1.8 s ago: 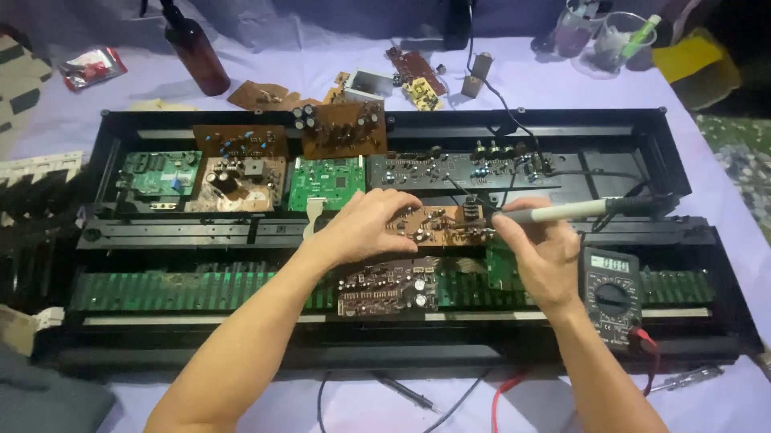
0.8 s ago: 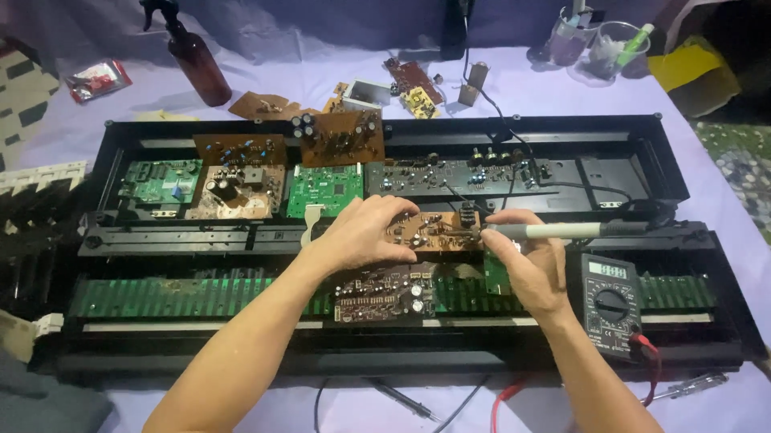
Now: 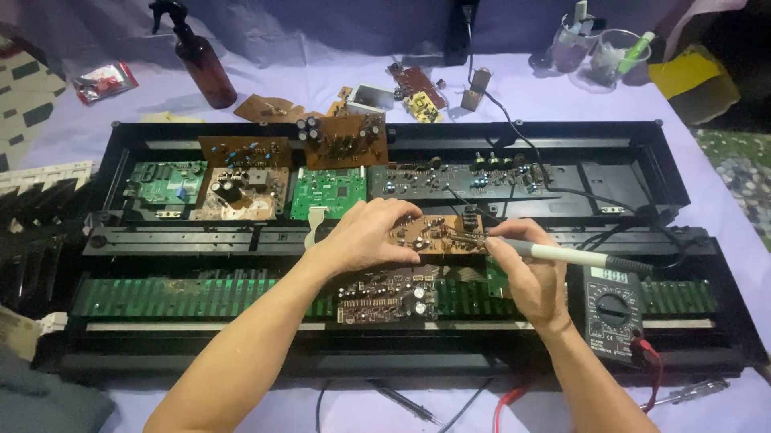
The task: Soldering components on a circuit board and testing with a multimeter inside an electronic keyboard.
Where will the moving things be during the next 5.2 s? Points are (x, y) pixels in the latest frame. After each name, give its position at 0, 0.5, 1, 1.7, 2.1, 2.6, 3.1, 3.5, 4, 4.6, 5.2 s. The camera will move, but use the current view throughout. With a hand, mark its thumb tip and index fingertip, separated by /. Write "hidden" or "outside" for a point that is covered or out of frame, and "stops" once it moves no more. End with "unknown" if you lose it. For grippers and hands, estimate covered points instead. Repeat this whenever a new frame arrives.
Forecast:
white and grey soldering iron: (548, 253) (545, 256) (533, 269) (534, 274) (524, 281) (512, 291) (510, 293) (505, 294) (503, 298) (514, 294) (512, 295)
right hand: (491, 238)/(492, 232) (483, 241)/(486, 237) (475, 250)/(477, 245) (478, 249)/(482, 245) (470, 253)/(474, 249) (464, 259)/(468, 258) (461, 260)/(468, 257) (459, 261)/(466, 260) (458, 263)/(465, 261) (469, 255)/(474, 255) (465, 258)/(472, 258)

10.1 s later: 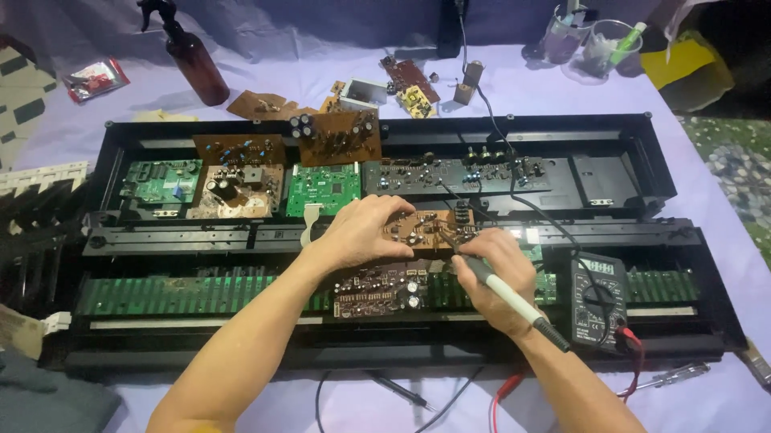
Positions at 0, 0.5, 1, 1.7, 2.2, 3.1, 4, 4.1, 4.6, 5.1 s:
white and grey soldering iron: (499, 286) (510, 280) (521, 276) (523, 274) (520, 275) (525, 271) stops
right hand: (452, 254)/(458, 253) (465, 245)/(469, 246) (472, 243)/(476, 244) (474, 242)/(476, 243) (470, 245)/(473, 244) (475, 242)/(479, 241) stops

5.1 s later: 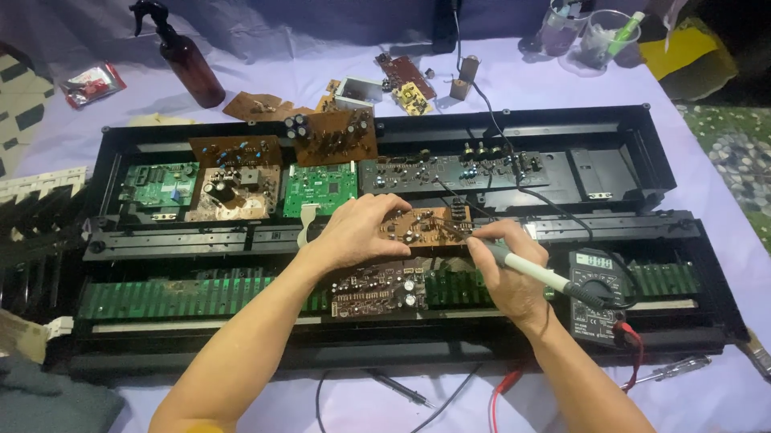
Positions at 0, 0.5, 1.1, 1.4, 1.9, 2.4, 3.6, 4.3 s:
right hand: (471, 237)/(475, 237) (469, 237)/(474, 237) (477, 234)/(476, 235) (472, 236)/(475, 236) (471, 241)/(472, 242) (474, 239)/(475, 242) (462, 245)/(465, 244) (453, 249)/(459, 243)

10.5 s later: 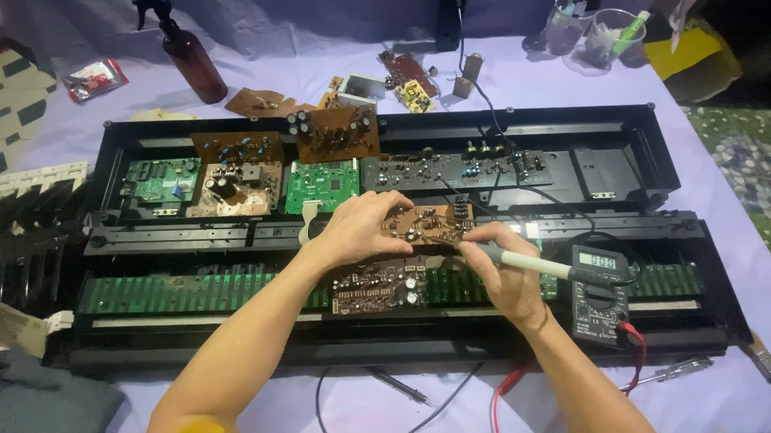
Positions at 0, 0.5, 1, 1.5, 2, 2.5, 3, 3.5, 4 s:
white and grey soldering iron: (518, 260) (531, 256) (528, 257) (528, 258) (527, 257) (542, 254) (548, 258) (535, 260) (533, 262)
right hand: (460, 244)/(463, 239) (479, 232)/(476, 233) (474, 234)/(476, 234) (473, 234)/(476, 234) (469, 235)/(474, 233) (486, 232)/(485, 234) (493, 230)/(491, 234) (481, 233)/(482, 237) (481, 235)/(483, 237)

